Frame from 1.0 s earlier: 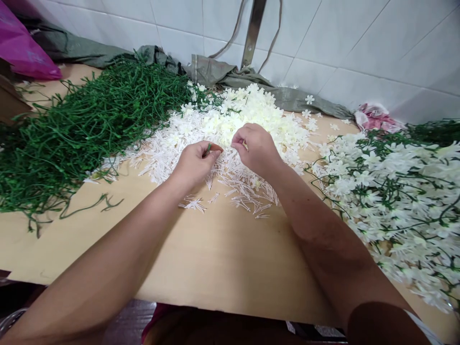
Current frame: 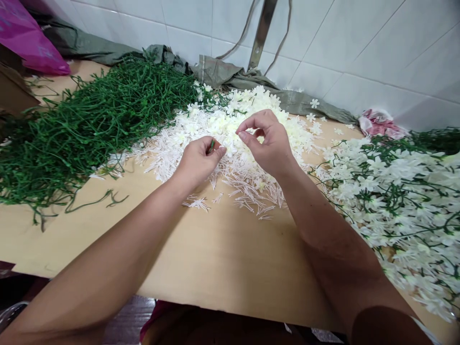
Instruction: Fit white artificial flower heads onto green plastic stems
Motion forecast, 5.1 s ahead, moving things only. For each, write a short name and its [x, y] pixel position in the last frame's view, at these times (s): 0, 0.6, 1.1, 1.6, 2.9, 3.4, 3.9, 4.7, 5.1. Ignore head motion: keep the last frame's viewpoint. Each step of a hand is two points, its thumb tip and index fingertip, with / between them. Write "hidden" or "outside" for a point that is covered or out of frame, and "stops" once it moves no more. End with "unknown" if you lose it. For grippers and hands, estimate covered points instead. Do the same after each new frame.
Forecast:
green plastic stem: [213, 146] [211, 145] [210, 144] [209, 144] [212, 144] [213, 147] [209, 140] [215, 143] [226, 146]
white artificial flower head: [238, 135] [231, 143] [228, 147] [227, 147] [227, 145] [227, 145] [229, 142] [232, 145] [240, 145]
left hand: [225, 150]/[217, 155] [225, 148]/[218, 153] [226, 147]/[214, 153] [225, 147]/[218, 150] [225, 148]/[220, 153] [223, 150]/[218, 158] [224, 142]/[217, 150] [237, 147]/[221, 156] [230, 149]/[234, 160]
right hand: [242, 134]/[240, 134] [236, 140]/[235, 142] [234, 140]/[231, 145] [229, 146]/[234, 145] [219, 152]/[232, 145] [226, 151]/[232, 151] [223, 148]/[237, 147] [219, 150]/[234, 149] [231, 141]/[246, 146]

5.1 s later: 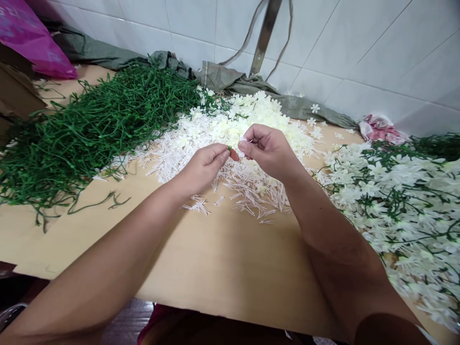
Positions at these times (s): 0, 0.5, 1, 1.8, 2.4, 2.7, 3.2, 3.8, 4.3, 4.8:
green plastic stem: [228, 149] [213, 138] [199, 137] [216, 181] [215, 182] [217, 183] stops
white artificial flower head: [241, 149] [248, 140] [255, 139] [244, 150] [236, 154] [233, 154] [233, 156] [236, 152] [232, 155] [233, 155]
left hand: [231, 153]/[236, 163] [207, 120]/[217, 117] [210, 119]/[214, 124] [237, 145]/[230, 166] [234, 149]/[224, 165] [232, 149]/[224, 165] [231, 154]/[226, 169] [231, 152]/[228, 167] [227, 149]/[225, 165] [228, 153]/[223, 166]
right hand: [233, 145]/[247, 150] [241, 134]/[252, 143] [249, 132]/[260, 138] [237, 150]/[248, 153] [228, 166]/[242, 159] [225, 164]/[240, 158] [226, 167]/[242, 159] [226, 163]/[239, 156] [226, 160]/[238, 159] [224, 161]/[237, 160]

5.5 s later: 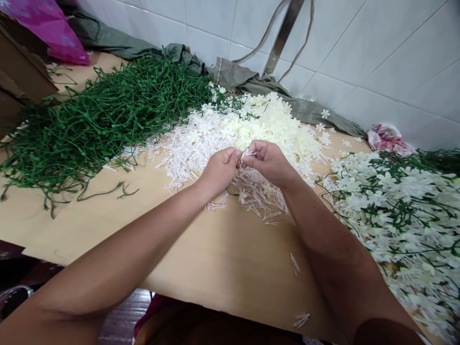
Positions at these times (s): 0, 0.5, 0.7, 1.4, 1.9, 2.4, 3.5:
green plastic stem: [228, 188] [223, 184] [218, 183] [222, 182] [226, 182] [224, 181] [218, 177]
left hand: [240, 153]/[238, 167] [236, 149]/[232, 164] [238, 149]/[232, 166] [237, 151]/[233, 166] [242, 148]/[237, 165] [244, 147]/[232, 164] [237, 143]/[229, 158]
right hand: [237, 163]/[248, 160] [234, 158]/[241, 162] [238, 155]/[244, 160] [232, 157]/[242, 164] [238, 155]/[246, 160] [235, 153]/[243, 156] [238, 156]/[239, 150]

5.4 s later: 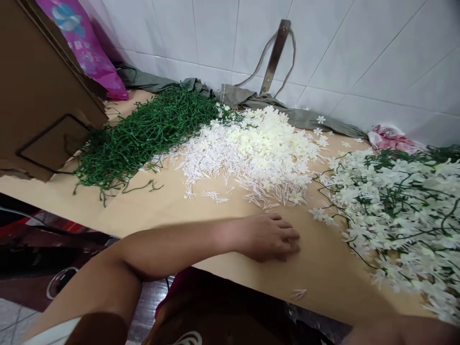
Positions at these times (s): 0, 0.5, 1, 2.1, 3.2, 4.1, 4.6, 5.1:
green plastic stem: hidden hidden hidden [256, 166] [248, 175] [212, 172] [213, 176] [218, 163]
left hand: [289, 260]/[298, 251] [262, 196]/[267, 195] [176, 147]/[177, 150] [256, 168]/[251, 165] [247, 159]/[248, 163] [227, 149]/[227, 153] [232, 153]/[229, 154] [231, 157]/[231, 157]

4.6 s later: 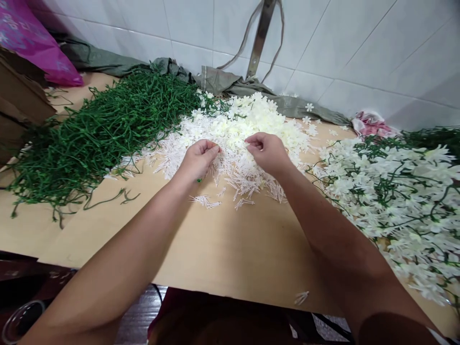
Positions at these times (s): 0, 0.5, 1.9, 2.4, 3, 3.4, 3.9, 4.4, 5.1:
green plastic stem: [200, 178] [205, 163] [221, 160] [222, 160] [225, 161] [225, 162] [221, 170] [225, 172] [213, 192]
white artificial flower head: [247, 145] [238, 147] [235, 162] [237, 162] [239, 164] [239, 162] [243, 161] [246, 161] [240, 164]
left hand: [220, 150]/[217, 151] [220, 154]/[220, 155] [231, 160]/[225, 164] [234, 162]/[227, 167] [237, 164]/[234, 164] [234, 165]/[232, 166] [234, 163]/[235, 168] [239, 161]/[230, 177] [240, 166]/[228, 178]
right hand: [248, 148]/[244, 146] [240, 147]/[237, 147] [240, 164]/[240, 166] [239, 166]/[241, 170] [237, 161]/[246, 162] [228, 175]/[233, 162] [238, 160]/[246, 165] [240, 158]/[250, 167] [237, 166]/[246, 172]

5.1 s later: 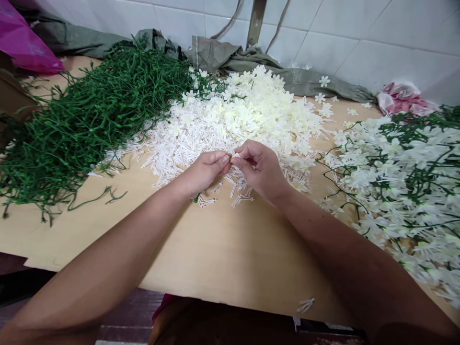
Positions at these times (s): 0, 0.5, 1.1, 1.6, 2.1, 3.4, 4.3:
green plastic stem: [205, 190] [204, 197] [204, 194] [200, 195] [203, 195] [237, 138] [177, 148]
white artificial flower head: [236, 156] [234, 159] [237, 158] [237, 156] [239, 157] [272, 125] [210, 161]
left hand: [236, 158]/[221, 172] [232, 161]/[222, 174] [242, 158]/[225, 171] [235, 154]/[231, 171] [235, 158]/[226, 172] [226, 142]/[243, 149] [149, 79]/[158, 105]
right hand: [232, 159]/[243, 166] [232, 165]/[243, 169] [228, 157]/[241, 164] [233, 157]/[243, 165] [230, 163]/[240, 168] [260, 119]/[270, 138] [222, 173]/[213, 175]

